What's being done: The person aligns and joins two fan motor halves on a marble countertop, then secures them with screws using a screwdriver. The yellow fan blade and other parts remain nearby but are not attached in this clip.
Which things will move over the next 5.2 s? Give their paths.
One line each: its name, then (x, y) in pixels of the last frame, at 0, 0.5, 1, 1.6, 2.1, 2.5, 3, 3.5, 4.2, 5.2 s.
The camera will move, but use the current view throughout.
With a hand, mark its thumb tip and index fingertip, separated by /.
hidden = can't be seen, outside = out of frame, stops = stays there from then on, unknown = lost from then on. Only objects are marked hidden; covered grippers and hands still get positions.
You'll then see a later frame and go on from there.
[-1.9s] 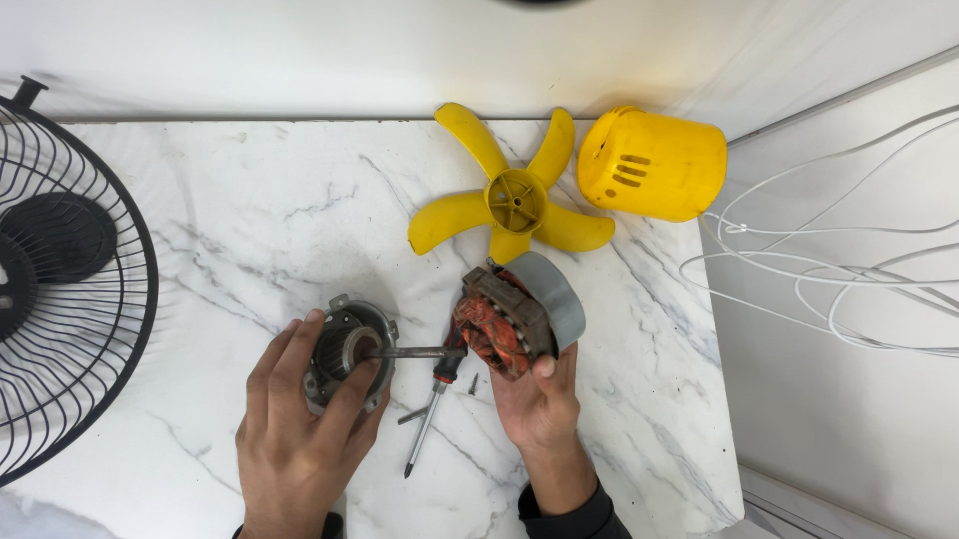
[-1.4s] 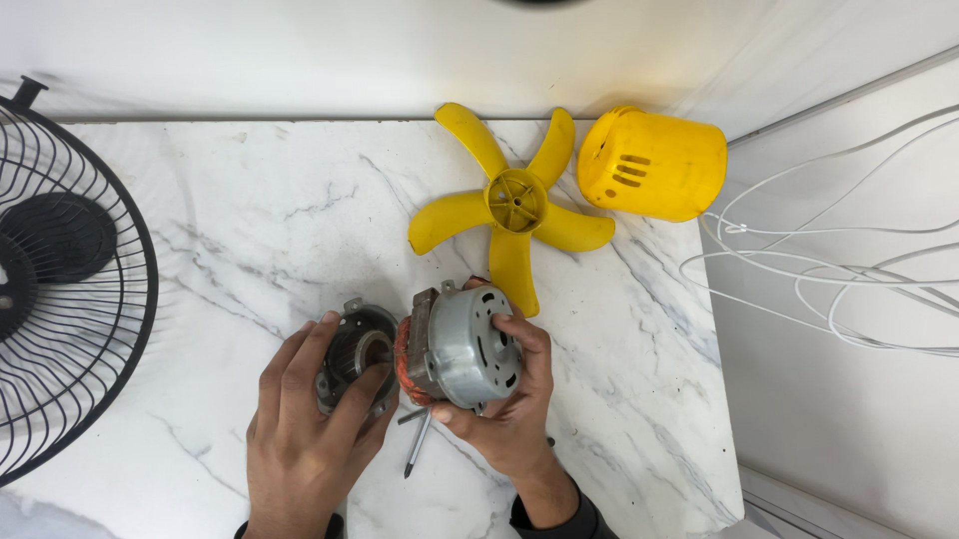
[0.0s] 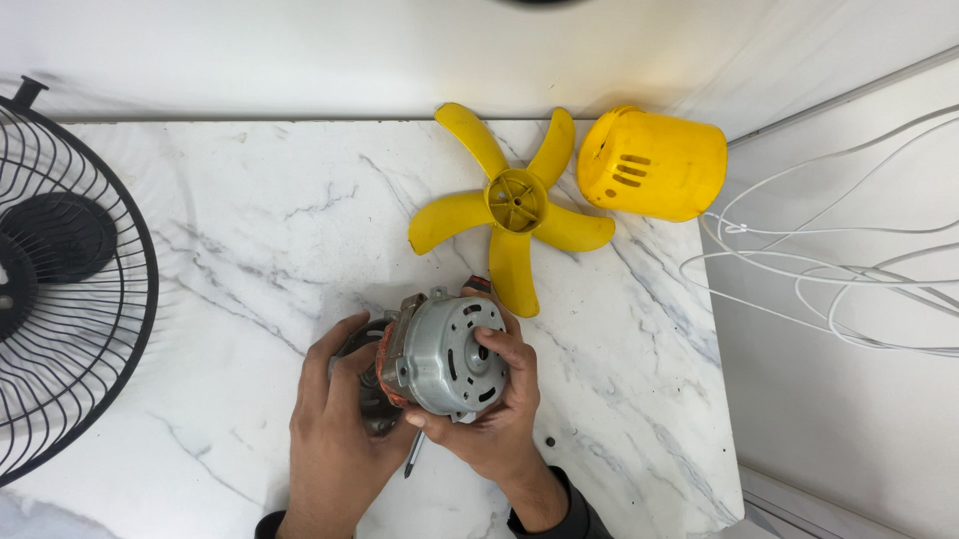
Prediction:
silver motor half with copper windings: (445, 355) (440, 364) (441, 362) (439, 363) (437, 365) (441, 365) (444, 361) (449, 359) (435, 367) (486, 326)
left hand: (427, 396)/(379, 344) (400, 388)/(378, 331) (397, 389)/(378, 336) (395, 393)/(381, 337) (391, 398)/(379, 337) (395, 397)/(380, 342) (400, 395)/(383, 343) (399, 393)/(384, 342) (384, 399)/(377, 337) (414, 384)/(385, 332)
right hand: (409, 416)/(477, 330) (398, 426)/(471, 340) (406, 433)/(478, 335) (406, 434)/(475, 336) (401, 435)/(472, 339) (404, 437)/(476, 338) (409, 431)/(480, 337) (409, 426)/(482, 334) (392, 431)/(470, 338) (509, 374)/(513, 291)

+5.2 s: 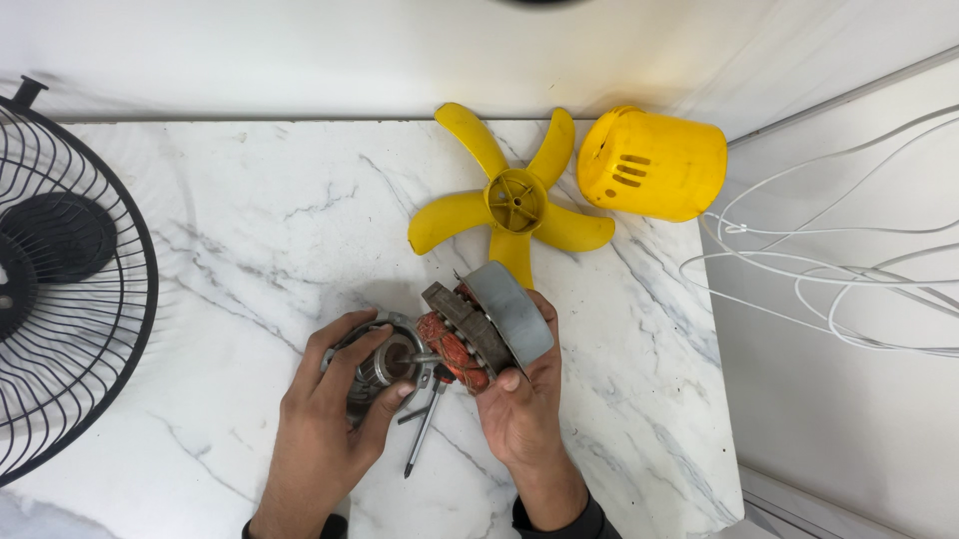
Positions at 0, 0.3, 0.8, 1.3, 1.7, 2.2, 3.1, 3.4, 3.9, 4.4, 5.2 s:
silver motor half with copper windings: (485, 325) (491, 325) (452, 341) (446, 339) (451, 353) (419, 385) (421, 363) (427, 356) (414, 370) stops
motor half with rotor and shaft: (379, 364) (376, 364) (371, 365) (364, 368) (364, 368) (344, 375) (352, 369) (356, 368) (338, 365) (339, 374) (341, 375)
right hand: (508, 373)/(512, 290) (493, 376)/(521, 286) (476, 394)/(494, 307) (435, 412)/(476, 313) (421, 423)/(476, 340) (396, 459)/(445, 370) (396, 433)/(450, 345) (401, 421)/(455, 337) (388, 439)/(444, 351) (383, 441)/(438, 355) (381, 429)/(437, 339)

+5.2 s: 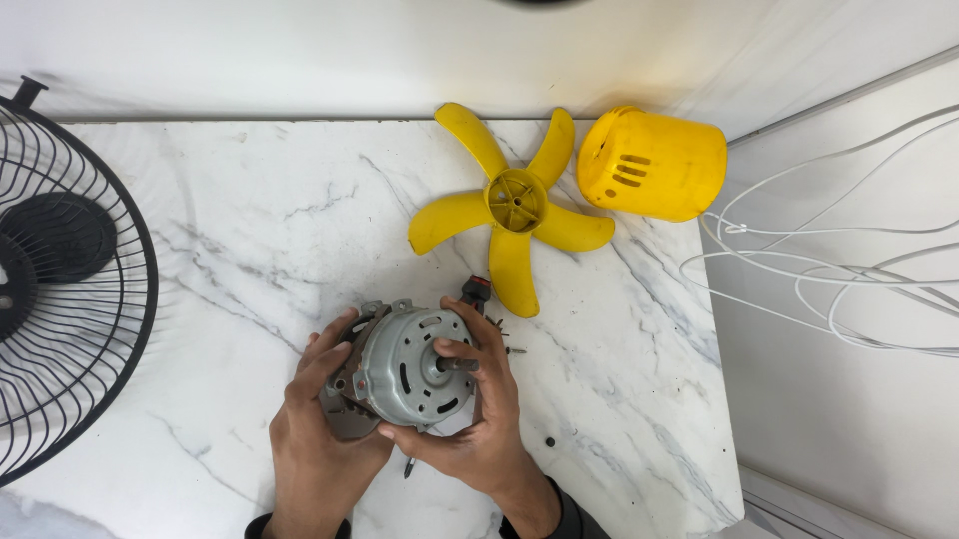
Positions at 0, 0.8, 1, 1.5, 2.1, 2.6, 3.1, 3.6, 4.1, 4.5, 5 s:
left hand: (403, 395)/(338, 347) (402, 391)/(341, 346) (401, 393)/(338, 344) (406, 401)/(346, 347) (418, 419)/(365, 346) (426, 422)/(359, 336) (413, 431)/(359, 327) (411, 428)/(355, 326) (407, 428)/(353, 311) (404, 420)/(355, 327) (403, 411)/(359, 334)
right hand: (382, 429)/(438, 339) (383, 432)/(436, 351) (388, 429)/(434, 347) (394, 458)/(423, 357) (394, 435)/(431, 352) (402, 440)/(434, 348) (395, 448)/(410, 357) (391, 452)/(414, 349) (398, 443)/(422, 352) (400, 435)/(420, 350) (399, 432)/(423, 349)

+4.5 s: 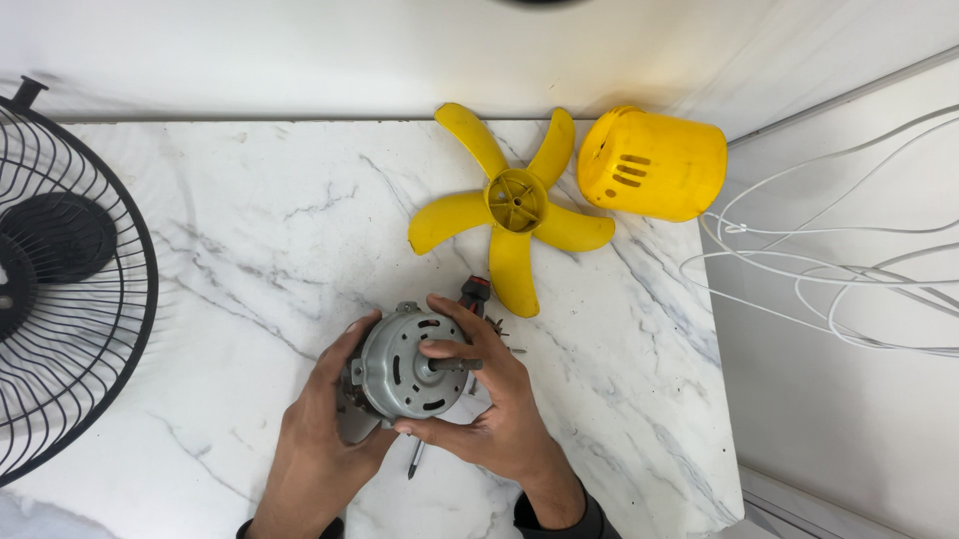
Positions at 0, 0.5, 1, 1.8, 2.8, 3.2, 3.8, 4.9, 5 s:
silver motor half with copper windings: (412, 364) (412, 363) (408, 365) (403, 367) (357, 359) (350, 339) (350, 330) stops
left hand: (403, 419)/(355, 326) (403, 410)/(359, 334) (401, 411)/(353, 341) (411, 410)/(345, 334) (378, 404)/(311, 303) (357, 388)/(287, 298) (349, 386)/(293, 319) (313, 406)/(273, 329) (309, 389)/(255, 353)
right hand: (400, 435)/(420, 349) (399, 432)/(423, 349) (391, 439)/(420, 351) (390, 431)/(418, 350) (435, 362)/(419, 348) (420, 373)/(409, 363) (399, 384)/(397, 367) (430, 367)/(426, 357) (458, 348)/(456, 337)

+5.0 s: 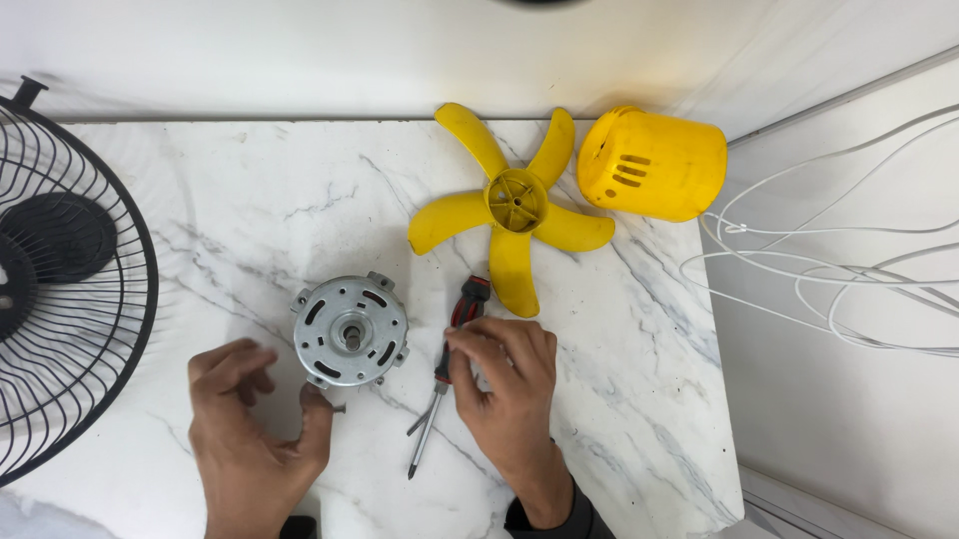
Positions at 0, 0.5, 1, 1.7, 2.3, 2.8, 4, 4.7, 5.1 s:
red and black screwdriver: (444, 377) (444, 377) (441, 376) (420, 359) stops
long metal screw: hidden (490, 351) (490, 351) (490, 351) (490, 351) hidden (459, 374) (367, 502) (365, 495)
left hand: (308, 389)/(254, 352) (417, 424)/(375, 444) (432, 415)/(426, 400) (423, 402)/(419, 392) (469, 423)/(456, 391) (434, 402)/(423, 395) (426, 406)/(407, 378) (375, 399)/(363, 389) (374, 396)/(359, 391)
right hand: (457, 347)/(455, 336) (534, 301)/(546, 278) (497, 312)/(499, 300) (469, 364)/(482, 355) (481, 360)/(485, 348) (482, 361)/(484, 351) (450, 384)/(461, 357) (385, 488)/(396, 474) (382, 509)/(386, 501)

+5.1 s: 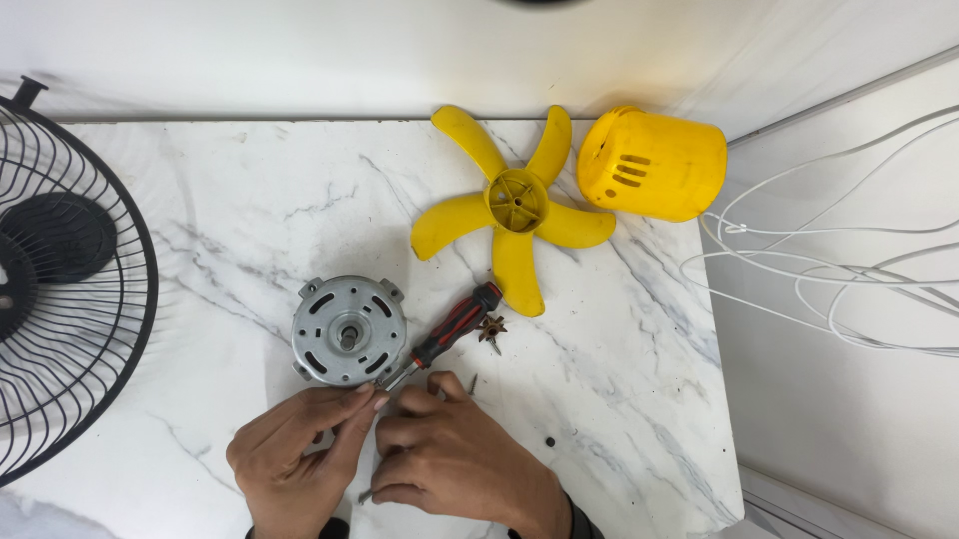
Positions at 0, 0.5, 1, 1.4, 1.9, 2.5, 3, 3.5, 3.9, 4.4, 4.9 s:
silver motor half with copper windings: (349, 331) (349, 331) (349, 331) (349, 331) (349, 331) (351, 331) (347, 298) stops
long metal screw: (366, 496) (424, 380) (414, 390) (430, 396) (441, 351) (429, 361) (438, 346) (422, 330) (402, 337) (390, 350) (387, 351)
left hand: (375, 396)/(360, 392) (370, 413)/(371, 398) (399, 407)/(402, 393) (392, 416)/(412, 398) (368, 399)/(300, 382) (388, 371)/(283, 315) (380, 348)/(281, 267) (403, 342)/(285, 261) (393, 345)/(284, 274) (382, 351)/(277, 281) (365, 352)/(289, 302)
right hand: (382, 510)/(387, 501) (436, 396)/(438, 386) (427, 400)/(435, 374) (425, 413)/(424, 379) (455, 360)/(458, 346) (432, 367)/(444, 348) (441, 353)/(459, 349) (426, 339)/(442, 334) (405, 346)/(419, 340) (390, 361)/(407, 357) (390, 360)/(404, 356)

